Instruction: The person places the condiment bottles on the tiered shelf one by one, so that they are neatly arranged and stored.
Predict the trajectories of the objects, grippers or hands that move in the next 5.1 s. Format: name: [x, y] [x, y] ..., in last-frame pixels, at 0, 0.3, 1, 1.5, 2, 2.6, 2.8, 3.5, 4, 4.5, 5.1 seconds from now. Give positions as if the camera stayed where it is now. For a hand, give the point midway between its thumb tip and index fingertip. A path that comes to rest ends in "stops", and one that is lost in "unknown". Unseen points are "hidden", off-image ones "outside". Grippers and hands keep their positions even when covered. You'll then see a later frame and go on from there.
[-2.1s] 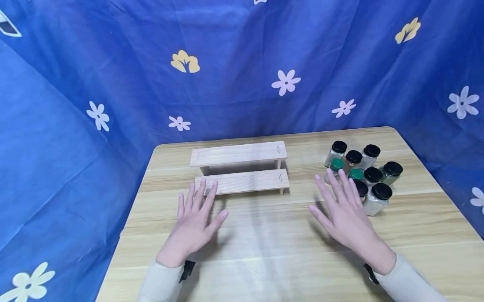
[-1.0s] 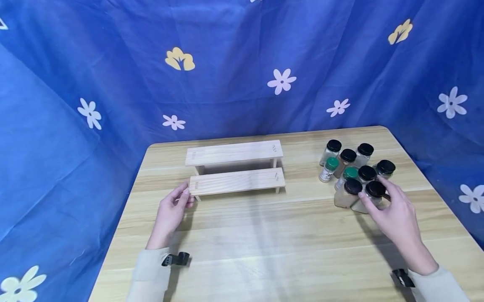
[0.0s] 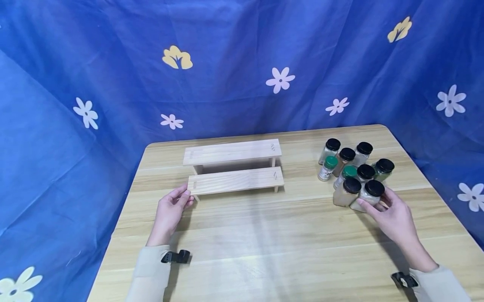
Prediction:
black-capped jar of off-white seasoning: [368, 195] [372, 195] [388, 175] [330, 155] [257, 145] [206, 140] [199, 140] [193, 142] stops
right hand: [355, 194] [359, 195] [374, 175] [317, 156] [239, 144] [186, 140] [181, 140] [174, 142] [207, 141] [252, 149] [318, 166]

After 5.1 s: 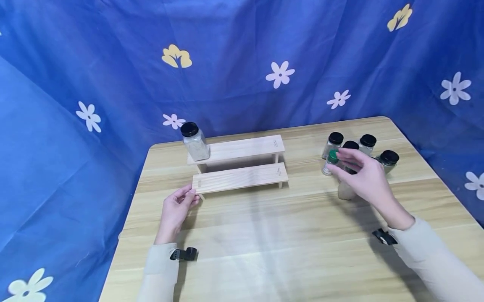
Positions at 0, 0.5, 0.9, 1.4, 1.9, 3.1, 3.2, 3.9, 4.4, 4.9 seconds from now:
black-capped jar of tan powder: [346, 190] [346, 190] [351, 185] [347, 186] [324, 170] [227, 139] [224, 139] [218, 140] stops
right hand: [321, 158] [343, 172] [341, 182] [336, 186] [312, 171] [210, 136] [207, 136] [206, 136] [247, 142] [294, 147]

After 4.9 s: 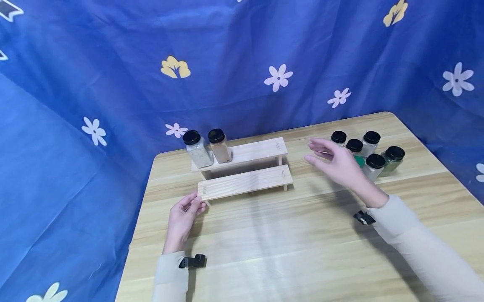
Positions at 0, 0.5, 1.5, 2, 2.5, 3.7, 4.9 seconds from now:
black-capped jar of green herbs: [391, 160] [392, 160] [392, 159] [399, 147] [380, 132] [274, 137] [243, 141]
right hand: [296, 148] [351, 141] [376, 160] [386, 144] [364, 128] [256, 132] [228, 136]

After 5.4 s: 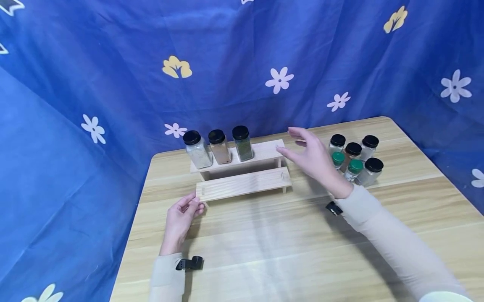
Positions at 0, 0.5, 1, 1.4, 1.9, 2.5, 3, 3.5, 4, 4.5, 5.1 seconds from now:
black-capped jar of gray seasoning: [370, 172] [370, 172] [370, 172] [370, 173] [372, 172] [381, 147] [344, 138] [295, 134] [268, 140] [261, 142] [262, 142]
right hand: [271, 138] [331, 144] [363, 162] [359, 172] [361, 170] [369, 145] [331, 135] [283, 133] [255, 138] [247, 139] [274, 137]

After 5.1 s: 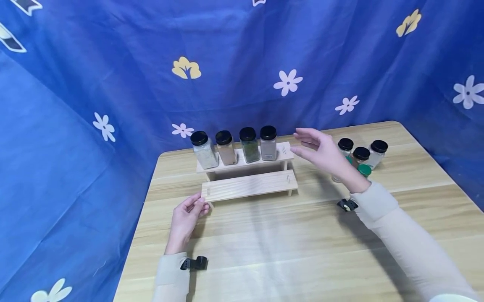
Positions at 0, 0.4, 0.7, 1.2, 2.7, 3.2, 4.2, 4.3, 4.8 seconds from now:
small green-capped shaker: [364, 172] [364, 172] [364, 172] [364, 177] [338, 137] [296, 138] [285, 140] stops
right hand: [282, 139] [318, 145] [344, 157] [348, 172] [324, 134] [282, 134] [277, 136] [284, 135] [335, 131]

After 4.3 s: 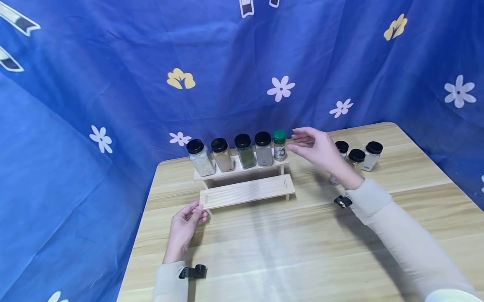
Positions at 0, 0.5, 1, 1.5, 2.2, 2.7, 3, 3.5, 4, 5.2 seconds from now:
black-capped jar of white salt: [371, 156] [371, 156] [371, 156] [375, 156] [374, 154] [380, 140] [373, 135] [333, 149] [291, 163] [215, 188]
right hand: [279, 139] [329, 134] [360, 138] [360, 149] [361, 151] [369, 136] [361, 131] [322, 145] [280, 160] [199, 184]

